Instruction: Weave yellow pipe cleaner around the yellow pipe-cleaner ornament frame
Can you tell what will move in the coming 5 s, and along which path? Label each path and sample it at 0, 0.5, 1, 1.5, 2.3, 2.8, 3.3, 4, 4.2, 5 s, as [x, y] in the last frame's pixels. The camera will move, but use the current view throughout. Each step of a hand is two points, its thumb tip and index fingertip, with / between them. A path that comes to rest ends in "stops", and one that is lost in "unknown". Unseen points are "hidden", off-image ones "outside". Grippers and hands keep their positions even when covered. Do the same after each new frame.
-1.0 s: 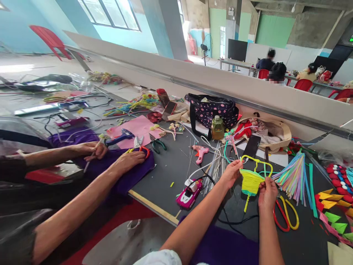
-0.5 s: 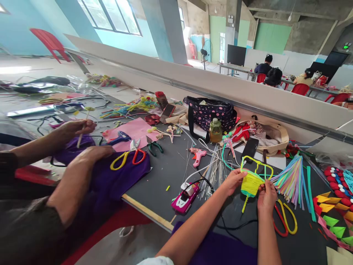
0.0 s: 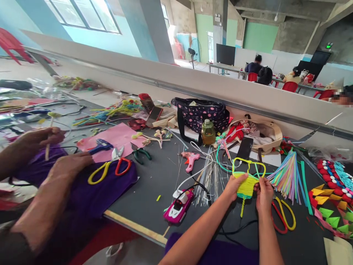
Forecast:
yellow pipe-cleaner ornament frame: [246, 183] [244, 184] [243, 186] [246, 192] [244, 189] [244, 189] [246, 189] [243, 192] stops
teal pipe cleaner: [258, 175] [256, 173] [256, 174] [260, 179] [260, 182] [254, 181] [258, 183] [256, 187] [256, 185] [258, 187]
left hand: [249, 175]/[249, 177] [247, 175]/[247, 177] [246, 177]/[246, 177] [251, 185]/[250, 184] [245, 179]/[245, 177] [246, 180]/[246, 178] [248, 182]/[248, 180] [247, 184]/[247, 184] stops
right hand: [261, 178]/[260, 180] [256, 180]/[256, 181] [258, 181]/[259, 182] [261, 183]/[261, 184] [271, 184]/[269, 188] [262, 182]/[262, 185] [258, 183]/[259, 185] [252, 184]/[253, 186] stops

